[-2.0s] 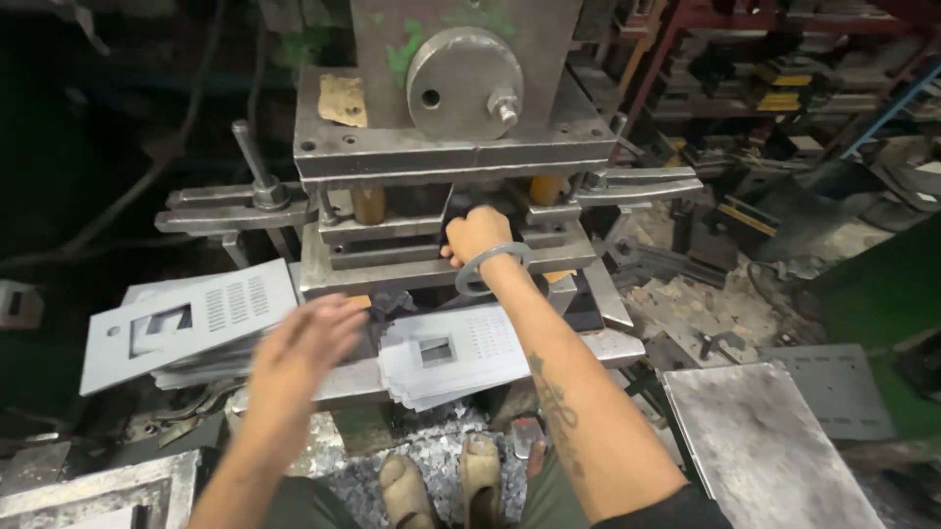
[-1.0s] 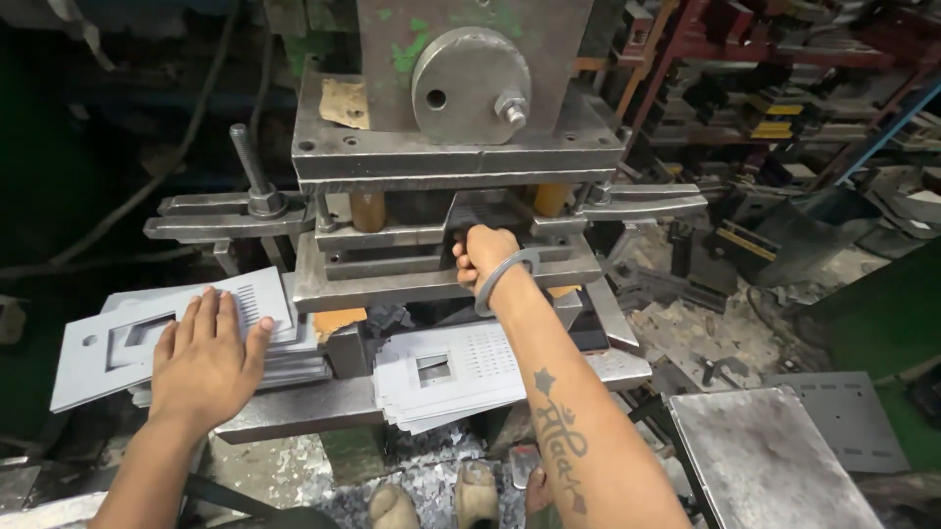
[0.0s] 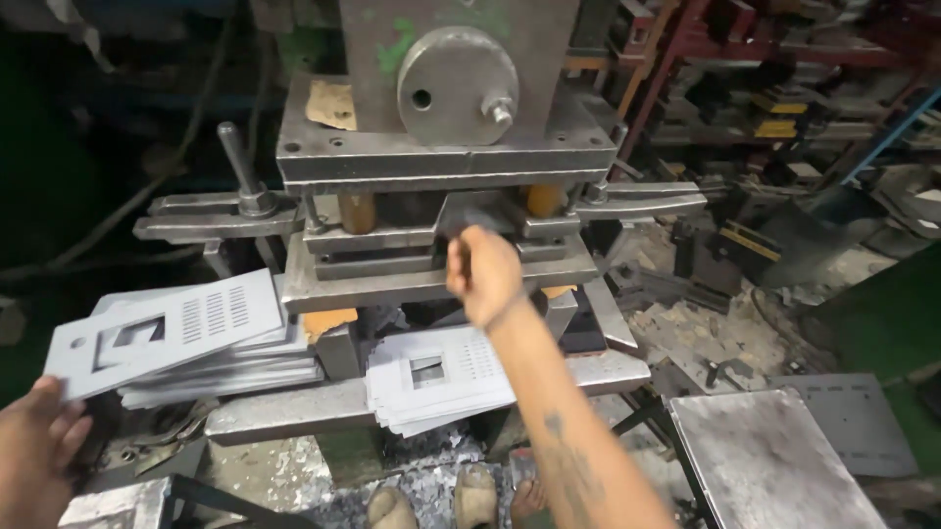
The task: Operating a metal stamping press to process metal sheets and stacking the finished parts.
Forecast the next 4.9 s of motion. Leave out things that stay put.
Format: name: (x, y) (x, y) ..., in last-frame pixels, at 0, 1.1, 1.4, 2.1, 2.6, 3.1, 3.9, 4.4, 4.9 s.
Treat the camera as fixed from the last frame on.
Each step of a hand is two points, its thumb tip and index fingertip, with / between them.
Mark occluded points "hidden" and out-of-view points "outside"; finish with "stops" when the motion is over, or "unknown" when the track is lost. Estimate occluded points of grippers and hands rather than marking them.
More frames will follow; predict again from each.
gray slotted metal sheet: (468, 216) (456, 365) (456, 365) (456, 365) (456, 365) (456, 365) (456, 365) hidden hidden
gray slotted metal sheet: (168, 331) (145, 347) (148, 355) (452, 249) (470, 211) (469, 207) (469, 218) (459, 333) (455, 370)
gray slotted metal sheet: hidden hidden hidden (150, 346) (150, 346) (150, 346) (150, 346) (150, 346) (85, 356)
left hand: (47, 383)/(60, 384) (26, 431)/(48, 432) (45, 461)/(51, 453) (355, 278)/(381, 288) (230, 320)/(208, 302) (235, 332)/(205, 308) (235, 330)/(206, 306) (201, 333)/(153, 317) outside/(7, 381)
right hand: (470, 238)/(459, 245) (478, 436)/(466, 463) (471, 445)/(458, 473) (478, 273)/(459, 271) (485, 239)/(467, 232) (486, 240)/(472, 228) (489, 239)/(471, 232) (498, 370)/(496, 380) (498, 403)/(485, 428)

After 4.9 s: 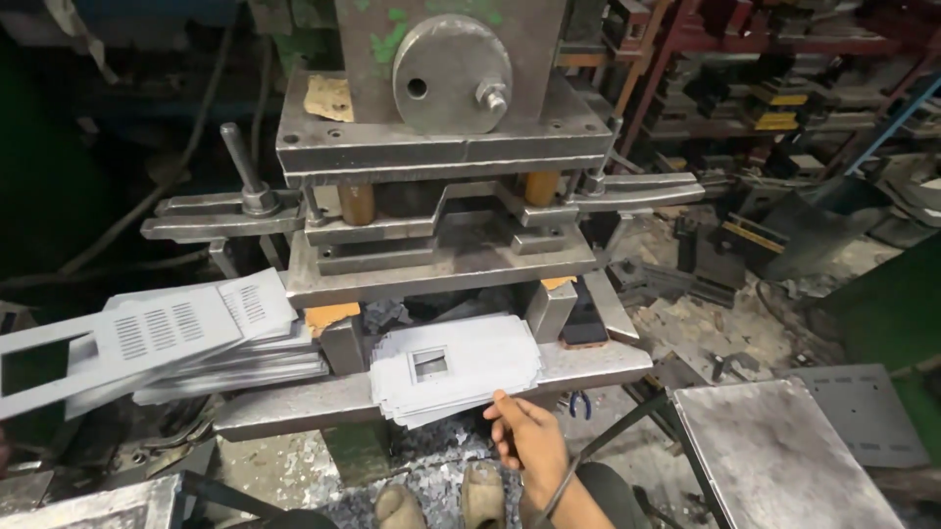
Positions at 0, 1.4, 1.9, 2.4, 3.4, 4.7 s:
gray slotted metal sheet: (100, 350) hidden hidden (146, 312) (450, 248) (473, 208)
right hand: (501, 391)/(489, 416) (490, 446)/(480, 459) (500, 451)/(488, 466) (497, 433)/(483, 455) (470, 270)/(453, 273) (486, 233)/(476, 229)

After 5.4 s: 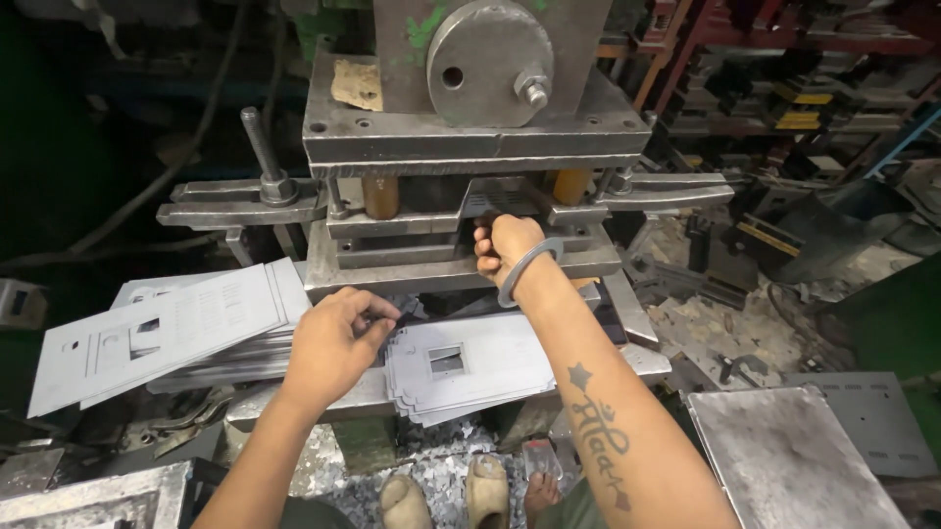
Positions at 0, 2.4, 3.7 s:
gray slotted metal sheet: (485, 201) (468, 363) (468, 363)
gray slotted metal sheet: (163, 332) hidden (451, 252)
right hand: (496, 232)/(481, 226) (497, 418)/(481, 437) (499, 257)/(490, 268)

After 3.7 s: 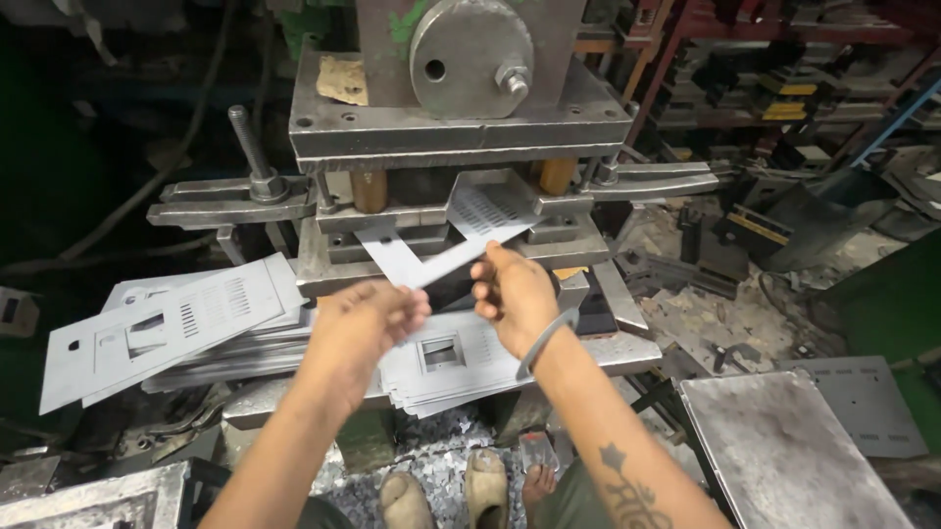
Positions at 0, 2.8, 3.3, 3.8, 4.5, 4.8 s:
gray slotted metal sheet: (444, 240) (455, 335) (465, 343) stops
gray slotted metal sheet: (168, 328) (139, 329) (146, 306) (237, 292) (461, 256) (479, 227)
left hand: (403, 288)/(408, 286) (25, 384)/(67, 372) (48, 357)/(51, 361) unknown
right hand: (491, 244)/(483, 255) (496, 365)/(491, 369) (496, 375)/(485, 402) (501, 382)/(485, 399) (501, 302)/(493, 307) (517, 279)/(508, 282)

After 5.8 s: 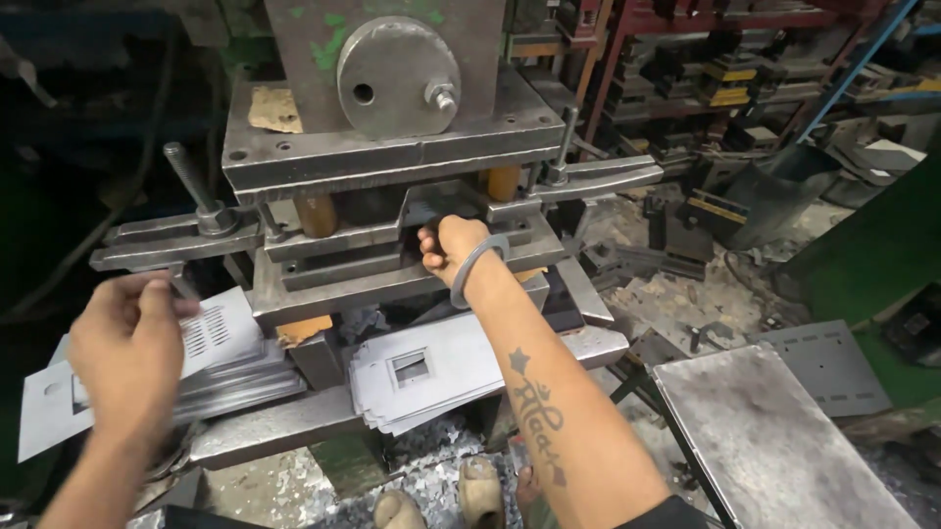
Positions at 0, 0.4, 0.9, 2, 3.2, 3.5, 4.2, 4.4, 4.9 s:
gray slotted metal sheet: (426, 209) (427, 212) (426, 212) (425, 208) (430, 356) (431, 364) stops
gray slotted metal sheet: (132, 360) (132, 360) (132, 360) (132, 360) (119, 379) (177, 398) (445, 248) (431, 251) (413, 240)
left hand: (175, 295)/(173, 290) (215, 336)/(185, 318) (231, 337)/(185, 318) (257, 356)/(182, 319) (140, 410)/(174, 347) (225, 412)/(262, 331) (218, 330)/(169, 296) (236, 332)/(198, 309) (239, 337)/(201, 314)
right hand: (443, 237)/(428, 226) (439, 234)/(423, 232) (436, 233)/(423, 232) (433, 233)/(421, 233) (467, 386)/(462, 389) (414, 418)/(404, 399) (488, 256)/(471, 256) (486, 271)/(478, 274) (436, 267)/(419, 271)

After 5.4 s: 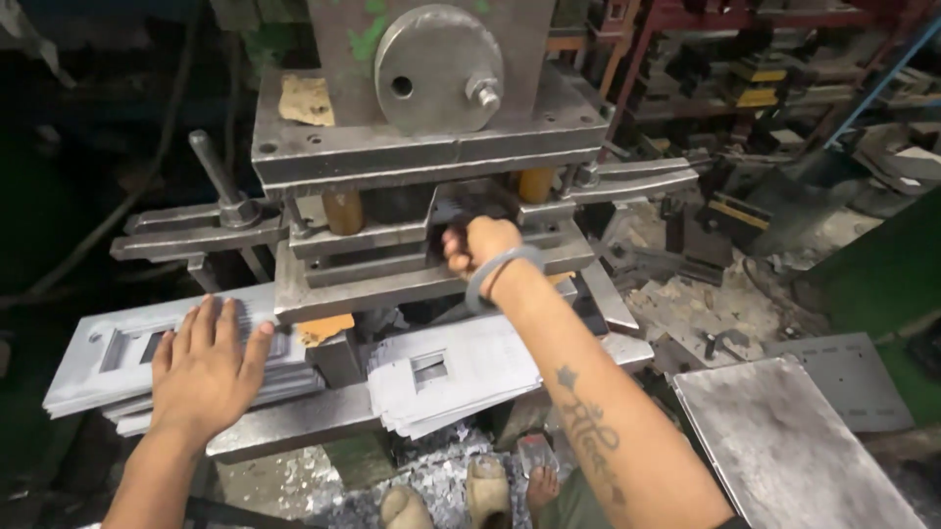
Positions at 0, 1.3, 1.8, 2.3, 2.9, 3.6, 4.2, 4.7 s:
gray slotted metal sheet: (453, 206) (430, 252) (463, 365) (454, 366) stops
gray slotted metal sheet: (169, 342) (169, 342) (187, 345) (277, 330) (468, 299) (467, 224) (452, 209) (454, 208)
left hand: (263, 331)/(225, 307) (257, 331)/(221, 308) (160, 390)/(167, 338) (162, 493)/(208, 406) (269, 336)/(200, 273) (286, 388)/(219, 319) stops
right hand: (468, 236)/(451, 231) (458, 263)/(456, 278) (498, 381)/(490, 407) (437, 467)/(415, 475) (509, 302)/(500, 301) (472, 251)/(463, 246) (473, 238)/(460, 225) (466, 239)/(453, 229)

